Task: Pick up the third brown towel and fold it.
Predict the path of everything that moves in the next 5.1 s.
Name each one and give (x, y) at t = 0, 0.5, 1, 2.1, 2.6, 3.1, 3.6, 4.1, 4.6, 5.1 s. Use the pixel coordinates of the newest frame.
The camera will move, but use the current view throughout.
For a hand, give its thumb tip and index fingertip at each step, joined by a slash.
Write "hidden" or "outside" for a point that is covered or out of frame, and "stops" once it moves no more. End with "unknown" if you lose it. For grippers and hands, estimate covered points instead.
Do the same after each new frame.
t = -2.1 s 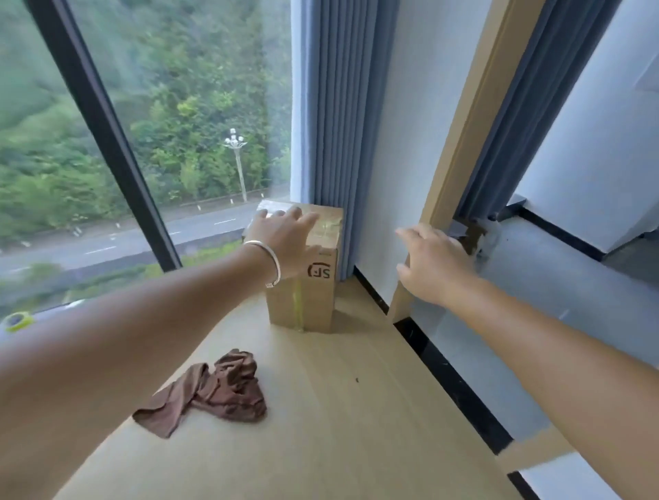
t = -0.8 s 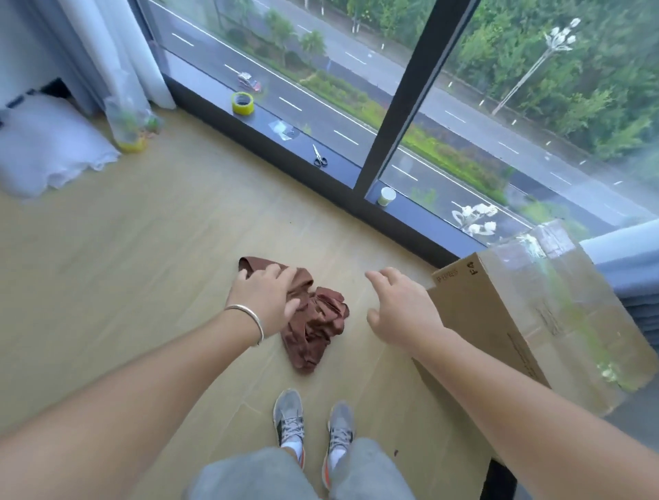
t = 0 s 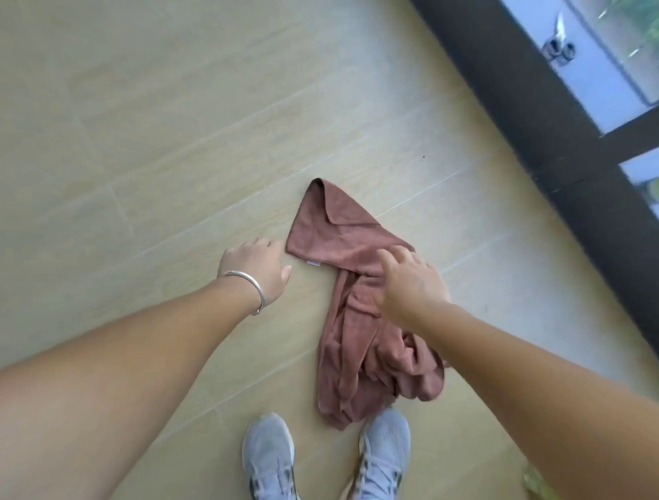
brown towel: (354, 270) (349, 261) (335, 279) hidden (103, 486) outside (209, 406) (224, 396) (199, 400) outside
left hand: (286, 262)/(277, 244) (312, 230)/(273, 211) (281, 282)/(282, 273) unknown
right hand: (378, 284)/(378, 253) (324, 216)/(336, 190) (319, 199)/(326, 197) unknown

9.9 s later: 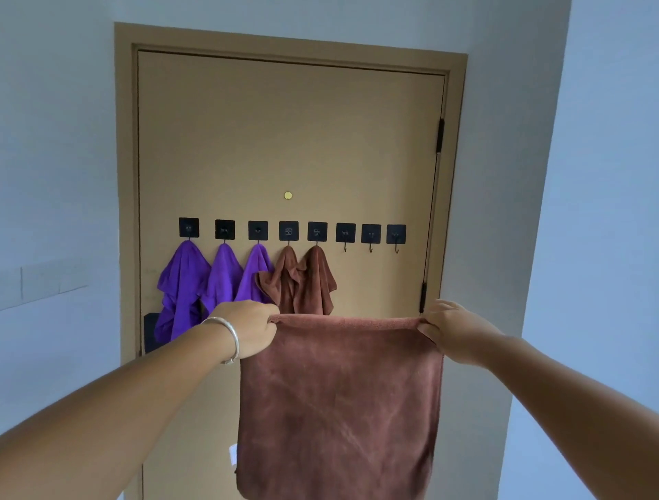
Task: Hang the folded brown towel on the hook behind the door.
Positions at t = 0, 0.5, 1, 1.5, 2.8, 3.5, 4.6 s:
brown towel: (338, 408) (342, 352) (353, 302) (347, 279) (341, 299) (341, 299) hidden
left hand: (272, 315)/(271, 327) (284, 293)/(310, 288) (303, 273)/(322, 277) (317, 251)/(325, 243) (373, 257)/(375, 253) (423, 281)/(429, 276) unknown
right hand: (418, 319)/(420, 333) (397, 287)/(392, 292) (393, 263)/(384, 264) (369, 243)/(362, 238) (406, 268)/(404, 261) (462, 301)/(468, 290) unknown

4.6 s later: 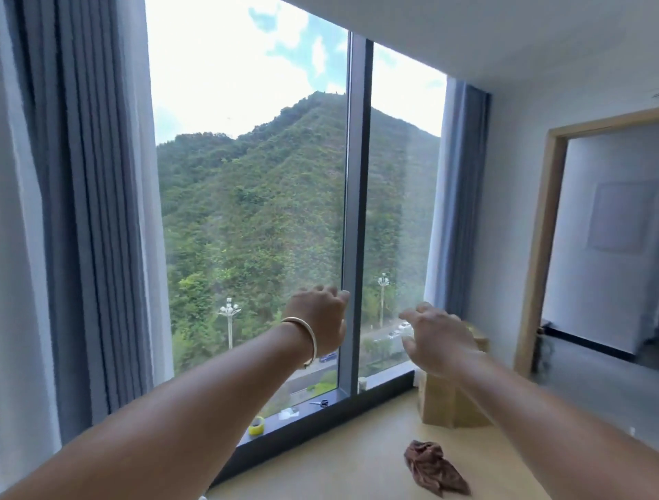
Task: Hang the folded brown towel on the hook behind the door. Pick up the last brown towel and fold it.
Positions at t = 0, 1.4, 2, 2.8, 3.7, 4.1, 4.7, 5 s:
left hand: (346, 316)/(345, 295) outside outside outside (617, 284)/(609, 278) (554, 291)/(544, 286) (478, 338)/(466, 336) (468, 374)/(457, 375)
right hand: (404, 331)/(396, 311) outside outside outside (652, 292)/(646, 285) (580, 292)/(569, 284) (500, 331)/(487, 326) (482, 355)/(470, 353)

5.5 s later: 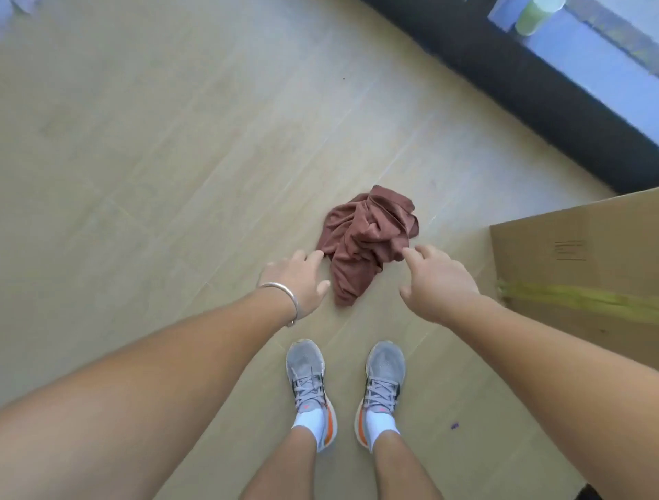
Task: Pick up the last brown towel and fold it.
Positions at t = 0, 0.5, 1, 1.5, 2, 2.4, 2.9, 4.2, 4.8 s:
brown towel: (377, 225) (373, 228) (357, 228) (173, 192) (139, 333) (169, 353) (207, 309) (201, 333) (187, 468)
left hand: (326, 276)/(319, 251) (366, 244)/(361, 213) (324, 231)/(328, 225) (81, 202)/(87, 176) (26, 425)/outside (215, 437)/(197, 415) (270, 312)/(233, 294) (187, 393)/(174, 402) outside
right hand: (403, 282)/(405, 252) (379, 237)/(371, 207) (384, 220)/(381, 213) (184, 157)/(163, 153) (145, 460)/(129, 436) (274, 375)/(254, 364) (276, 273)/(254, 267) (241, 298)/(239, 298) (294, 446)/(274, 441)

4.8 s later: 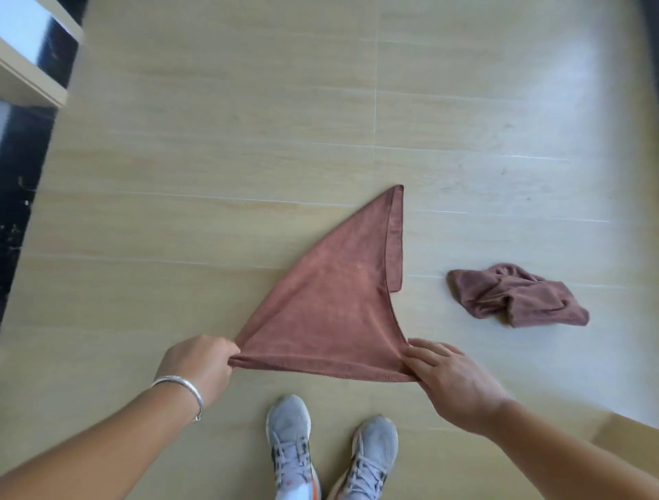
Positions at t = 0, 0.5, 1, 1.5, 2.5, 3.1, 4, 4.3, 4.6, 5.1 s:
brown towel: (335, 304) (324, 313) (335, 79) (343, 236) (333, 281) (334, 275) (338, 276) (345, 328) (390, 355) hidden
left hand: (224, 362)/(235, 358) (204, 252)/(205, 259) outside (211, 326)/(219, 315) (282, 231)/(278, 209) (306, 332)/(313, 306) (280, 309)/(291, 302) (261, 318)/(280, 315) (210, 320)/(252, 318) unknown
right hand: (417, 388)/(403, 365) (442, 262)/(430, 263) outside (464, 342)/(453, 324) (389, 236)/(389, 220) (364, 323)/(357, 322) (391, 320)/(382, 303) (430, 325)/(416, 314) (543, 338)/(514, 328) unknown

